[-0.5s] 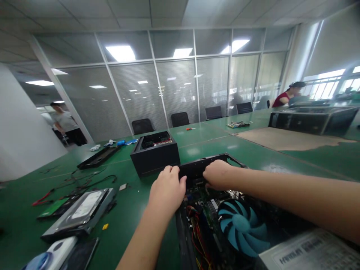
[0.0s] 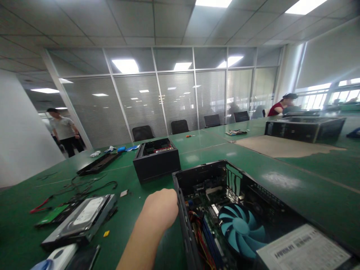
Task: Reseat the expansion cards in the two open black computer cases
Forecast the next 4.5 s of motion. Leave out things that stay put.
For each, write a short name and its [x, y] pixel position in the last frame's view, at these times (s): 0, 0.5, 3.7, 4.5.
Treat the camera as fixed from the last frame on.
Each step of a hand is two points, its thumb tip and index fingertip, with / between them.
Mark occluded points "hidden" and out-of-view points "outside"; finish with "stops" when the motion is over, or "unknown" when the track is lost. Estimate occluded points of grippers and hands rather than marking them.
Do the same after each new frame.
black computer case with teal fan: [236, 208] [232, 193] [221, 152] [221, 152]
black computer case with dark fan: [156, 158] [156, 158] [199, 216] [203, 204]
red expansion card: [163, 150] [163, 150] [163, 150] [196, 187]
left hand: [172, 203]/[173, 209] [175, 206]/[178, 204] [177, 188]/[179, 186] [182, 190]/[183, 192]

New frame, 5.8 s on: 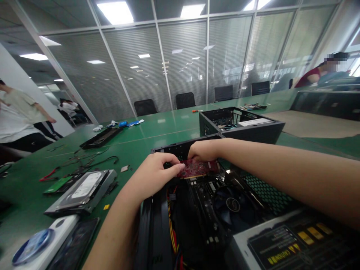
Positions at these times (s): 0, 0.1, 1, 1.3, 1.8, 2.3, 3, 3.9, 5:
red expansion card: [198, 168] [199, 168] [197, 168] [199, 166] [191, 163] [194, 163] [195, 165] [197, 161] [197, 160]
left hand: [185, 165]/[182, 172] [184, 166]/[182, 173] [182, 168]/[181, 174] [182, 167]/[182, 173] [183, 165]/[183, 162] [184, 164]/[183, 154] [184, 165]/[185, 162] stops
right hand: [195, 163]/[193, 164] [194, 162]/[193, 164] [190, 162]/[192, 165] [191, 160]/[190, 162] [188, 157]/[187, 159] [190, 156]/[189, 159] [192, 158]/[190, 161] [196, 160]/[191, 157] [200, 156]/[197, 155]

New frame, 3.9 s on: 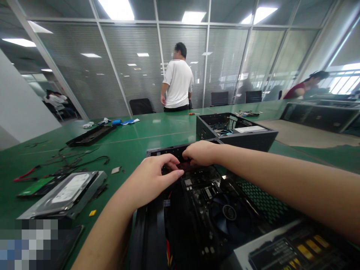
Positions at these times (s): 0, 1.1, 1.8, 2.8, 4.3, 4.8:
black computer case with dark fan: [214, 214] [214, 214] [214, 214] [214, 214] [206, 224] [164, 200]
red expansion card: [194, 167] [194, 165] [194, 166] [194, 165] [158, 127] [158, 127]
left hand: [183, 171]/[183, 168] [184, 171]/[182, 168] [184, 172]/[183, 169] [184, 171]/[182, 169] [180, 175]/[178, 178] [143, 168]/[144, 166]
right hand: [193, 165]/[188, 161] [197, 161]/[194, 160] [199, 161]/[195, 159] [202, 161]/[197, 156] unknown

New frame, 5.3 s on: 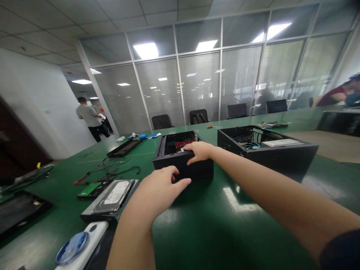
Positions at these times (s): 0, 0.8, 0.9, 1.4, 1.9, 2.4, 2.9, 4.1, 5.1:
black computer case with teal fan: [263, 151] [263, 151] [263, 152] [264, 149] [284, 169] [341, 265] [294, 248] stops
blue expansion card: hidden hidden hidden hidden hidden [265, 189] [265, 189] [233, 189] [233, 191]
left hand: [189, 179]/[181, 178] [183, 168]/[173, 171] [186, 169]/[175, 171] [196, 164]/[182, 167] [211, 166]/[192, 170] [245, 189]/[229, 183] [231, 189]/[223, 185] [231, 192]/[225, 186] [230, 193]/[226, 189]
right hand: [189, 165]/[184, 150] [197, 157]/[191, 138] [222, 147]/[221, 138] [252, 144]/[261, 152] [270, 166]/[279, 178] unknown

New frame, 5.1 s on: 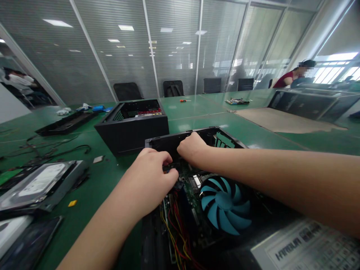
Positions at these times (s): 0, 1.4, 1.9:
blue expansion card: [183, 165] [191, 162] [193, 165]
right hand: [184, 153]/[185, 154] [196, 159]/[191, 158] [197, 162]/[189, 164]

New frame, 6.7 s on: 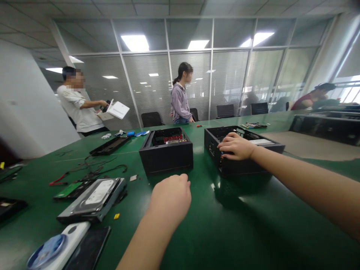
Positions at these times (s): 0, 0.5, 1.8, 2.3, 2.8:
black computer case with dark fan: [166, 149] [166, 149] [209, 205] [220, 216] [227, 211]
red expansion card: [173, 139] [173, 139] [173, 139] [173, 139] [204, 171]
left hand: [187, 182]/[186, 190] [205, 194]/[206, 198] [184, 176]/[184, 174] [205, 185]/[202, 189] [205, 184]/[203, 192]
right hand: [225, 155]/[221, 152] [196, 151]/[197, 144] [256, 249]/[254, 233] [243, 235]/[241, 216] [198, 162]/[202, 159]

